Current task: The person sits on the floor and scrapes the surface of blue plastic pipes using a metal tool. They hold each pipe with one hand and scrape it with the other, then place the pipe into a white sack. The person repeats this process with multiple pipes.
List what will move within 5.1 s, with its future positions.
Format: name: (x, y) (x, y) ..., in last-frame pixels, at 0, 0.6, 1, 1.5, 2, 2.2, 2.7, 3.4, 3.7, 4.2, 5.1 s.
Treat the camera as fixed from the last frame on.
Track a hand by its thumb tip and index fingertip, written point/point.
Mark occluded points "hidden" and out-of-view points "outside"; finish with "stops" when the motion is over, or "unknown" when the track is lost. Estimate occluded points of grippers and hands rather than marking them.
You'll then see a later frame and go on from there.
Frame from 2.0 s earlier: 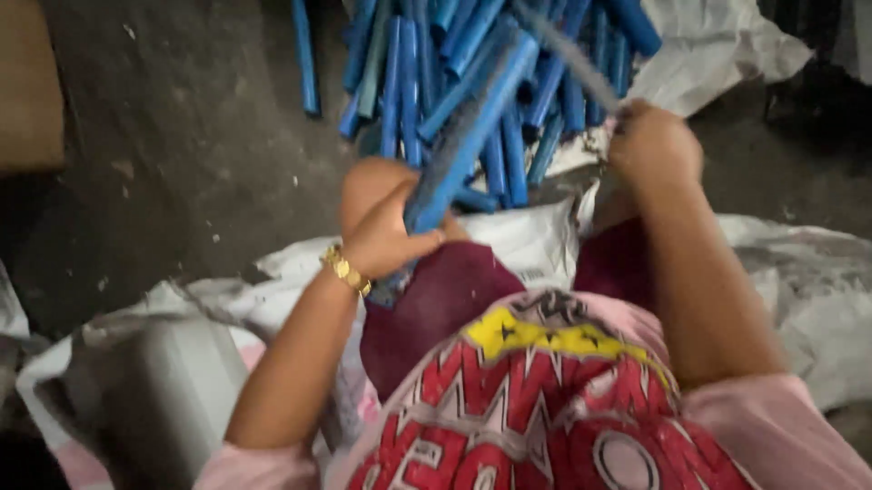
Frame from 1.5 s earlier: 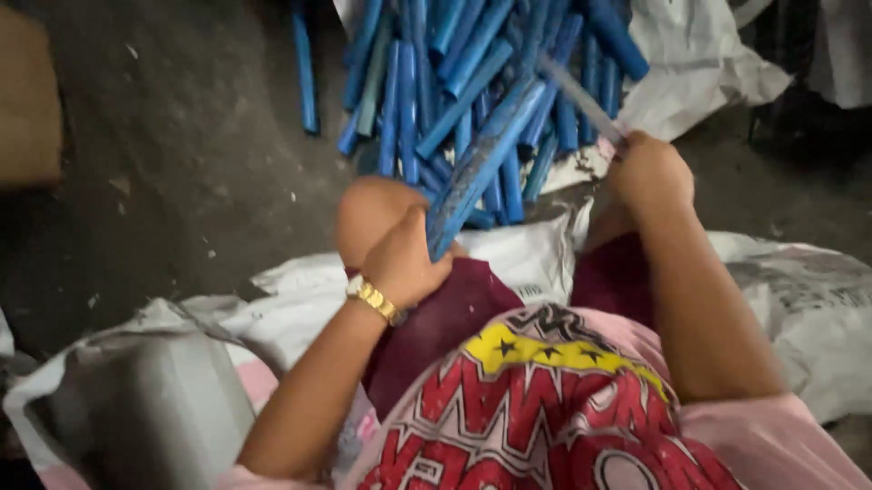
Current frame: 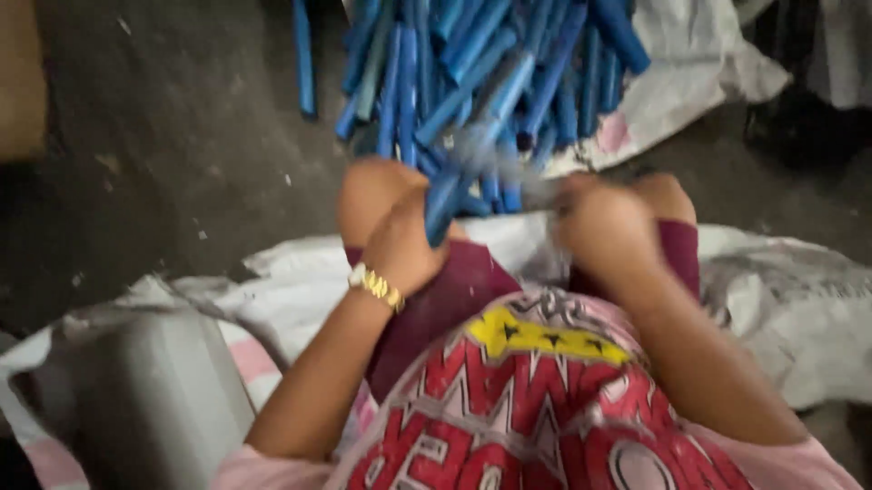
blue plastic pipe: (466, 163) (479, 178) (469, 173) (462, 174) (465, 172) (454, 185) (450, 196) (454, 183) (486, 197) (517, 141) (449, 223)
metal knife: (518, 174) (528, 189) (489, 184) (538, 145) (492, 185) (558, 154) (577, 129) (523, 182) (634, 124) (559, 162) (510, 144)
left hand: (449, 244)/(436, 196) (449, 255)/(432, 199) (449, 230)/(412, 195) (445, 237)/(413, 208) (451, 236)/(414, 215) (445, 241)/(410, 213) (444, 242)/(408, 216) (442, 234)/(405, 210) (432, 228)/(438, 178) (521, 177)/(509, 142) (470, 243)/(451, 224)
right hand: (579, 227)/(587, 213) (578, 221)/(578, 212) (535, 225)/(540, 209) (584, 210)/(588, 195) (551, 223)/(559, 205) (581, 206)/(589, 196) (607, 197)/(620, 186) (569, 206)/(574, 200) (610, 150)/(579, 161) (516, 235)/(530, 224) (547, 173)/(552, 170)

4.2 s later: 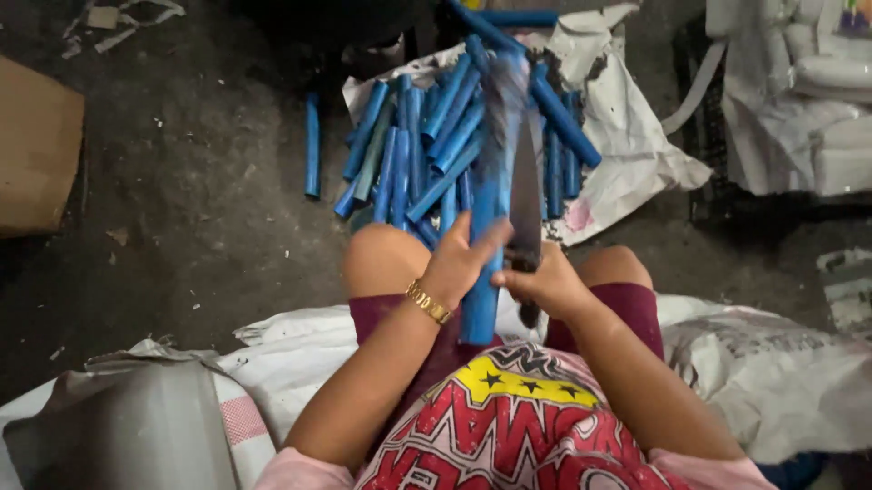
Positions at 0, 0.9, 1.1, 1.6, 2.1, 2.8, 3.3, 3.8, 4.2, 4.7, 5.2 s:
blue plastic pipe: (492, 201) (437, 270) (453, 280) (460, 277) (451, 268) (433, 256) (452, 256) (445, 272) (443, 265) (437, 266) (459, 277)
metal knife: (526, 218) (489, 211) (580, 186) (549, 192) (532, 193) (565, 184) (548, 192) (509, 191) (534, 173) (528, 191) (553, 188)
left hand: (496, 229)/(486, 202) (456, 287)/(439, 272) (462, 307)/(447, 284) (475, 298)/(450, 269) (464, 287)/(451, 271) (452, 286)/(438, 271) (467, 285)/(454, 267) (463, 284)/(457, 272) (450, 281)/(451, 271) (444, 265)/(453, 260) (470, 297)/(452, 244)
right hand: (494, 278)/(507, 270) (521, 235)/(525, 233) (581, 229)/(587, 231) (547, 236)/(552, 239) (537, 264)/(544, 260) (562, 231)/(571, 228) (555, 235)/(562, 224) (530, 242)/(538, 229) (549, 230)/(552, 216) (545, 230)/(553, 225) (566, 235)/(570, 230)

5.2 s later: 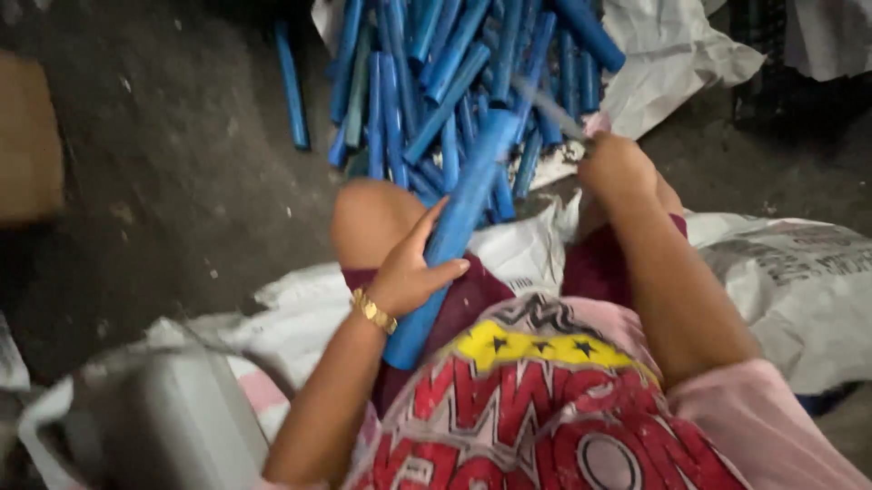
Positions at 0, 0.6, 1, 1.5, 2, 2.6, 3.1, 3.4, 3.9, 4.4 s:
blue plastic pipe: (451, 240) (430, 229) (453, 82) hidden hidden hidden hidden hidden hidden hidden
metal knife: (559, 116) (497, 156) (762, 200) outside (764, 346) (726, 348) (756, 366) (778, 379) (821, 404) outside
blue plastic pipe: hidden hidden hidden hidden hidden hidden hidden hidden (814, 363) outside
large white printed sack: (790, 299) (790, 299) (790, 299) (790, 299) outside outside outside outside outside (830, 311)
left hand: (464, 262)/(441, 200) (436, 237)/(433, 210) (451, 135)/(434, 92) (596, 256)/(601, 233) (816, 427)/(842, 441) (835, 329)/(816, 317) (771, 317)/(782, 310) (772, 331)/(793, 318) (816, 401)/(839, 374) (844, 321)/(828, 254)
right hand: (576, 172)/(580, 165) (545, 199)/(551, 186) (733, 199)/(737, 194) outside (727, 356)/(722, 345) (748, 333)/(744, 334) (726, 264)/(716, 263) (733, 284)/(724, 285) (819, 367)/(813, 365) (769, 359)/(794, 347)

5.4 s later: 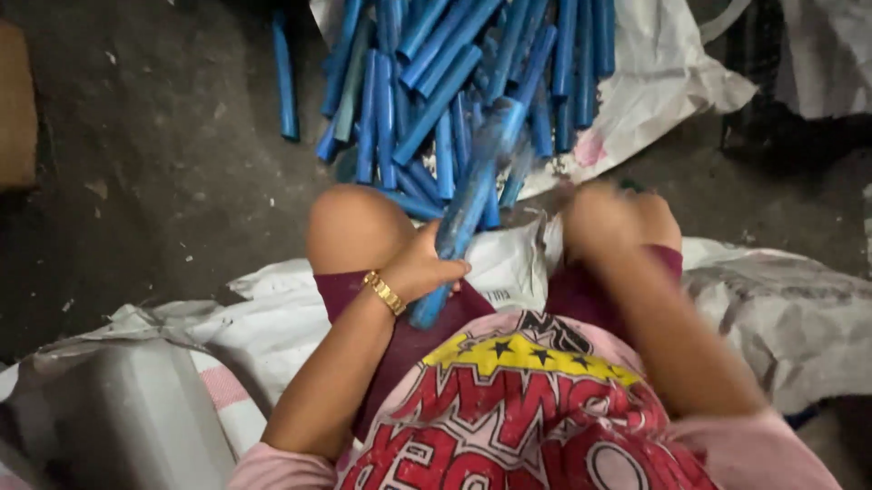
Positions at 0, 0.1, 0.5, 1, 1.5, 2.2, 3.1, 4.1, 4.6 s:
metal knife: (545, 177) (564, 127) (573, 116) (587, 130) (561, 123) (524, 177) (518, 153) (577, 102) (507, 211)
left hand: (467, 265)/(464, 247) (470, 266)/(463, 240) (466, 270)/(464, 241) (468, 263)/(462, 225) (458, 280)/(448, 234) (457, 283)/(462, 242) (468, 282)/(457, 238) (466, 255)/(445, 232) (479, 282)/(468, 243)
right hand: (569, 227)/(573, 217) (597, 197)/(602, 183) (589, 198)/(591, 190) (596, 205)/(604, 180) (591, 195)/(592, 168) (573, 225)/(572, 204) (568, 201)/(576, 196) (606, 171)/(614, 155) (546, 236)/(555, 225)

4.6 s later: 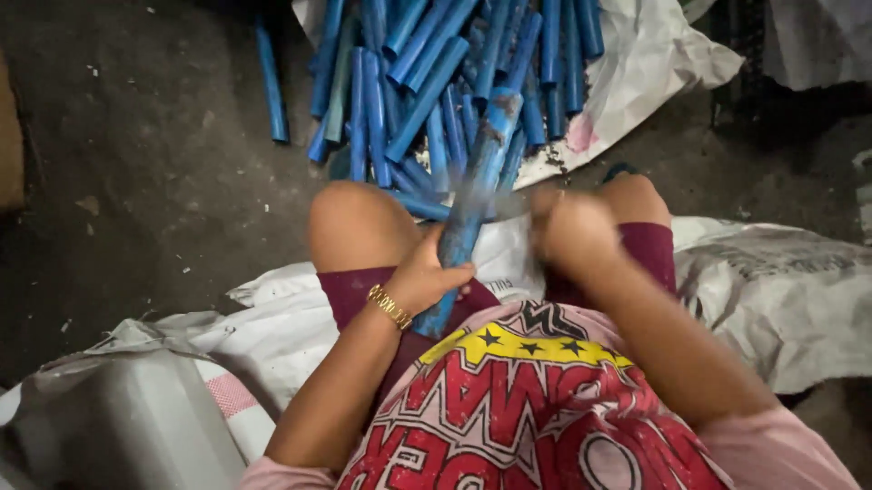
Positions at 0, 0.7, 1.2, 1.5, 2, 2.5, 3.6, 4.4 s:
metal knife: (504, 204) (586, 103) (547, 134) (467, 262) (473, 232) (477, 228) (571, 82) (551, 98)
blue plastic pipe: (469, 214) (468, 237) (471, 229) (474, 215) (460, 186) (466, 181) (473, 193) (460, 191)
left hand: (482, 275)/(468, 238) (473, 284)/(464, 245) (482, 278)/(461, 235) (492, 270)/(464, 230) (464, 263)/(444, 204) (464, 268)/(461, 227) (476, 257)/(453, 208) (469, 263)/(439, 212)
right hand: (545, 226)/(553, 215) (602, 161)/(604, 150) (602, 190)/(599, 187) (535, 274)/(528, 259) (538, 251)/(528, 232) (538, 244)/(536, 234) (604, 165)/(606, 147) (593, 177)/(602, 178)

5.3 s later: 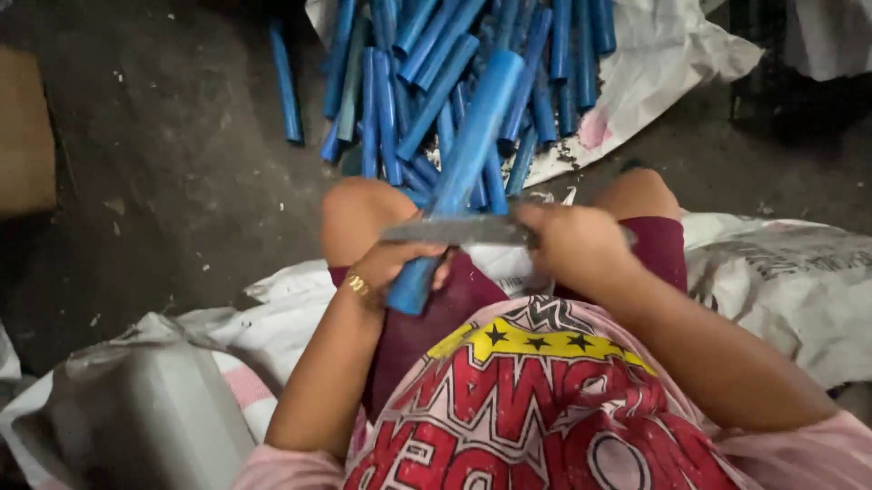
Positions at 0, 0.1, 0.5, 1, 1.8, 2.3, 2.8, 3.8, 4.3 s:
metal knife: (474, 231) (534, 163) (545, 114) (469, 239) (560, 172) (474, 220) (550, 111) (509, 180) (546, 154)
blue plastic pipe: (456, 181) (458, 203) (441, 180) (458, 179) (409, 104) (440, 227) (455, 227) (433, 239) (441, 239)
left hand: (448, 260)/(457, 243) (441, 261)/(454, 240) (411, 241)/(438, 246) (415, 215)/(453, 233) (459, 167)/(432, 130) (456, 241)/(452, 220) (468, 258)/(464, 224) (445, 248)/(445, 217) (450, 246)/(456, 221)
right hand: (546, 245)/(540, 220) (569, 203)/(572, 187) (574, 193)/(584, 179) (539, 258)/(536, 243) (528, 187)/(529, 221) (533, 237)/(532, 221) (585, 188)/(590, 179) (549, 220)/(556, 206) (567, 211)/(570, 192)

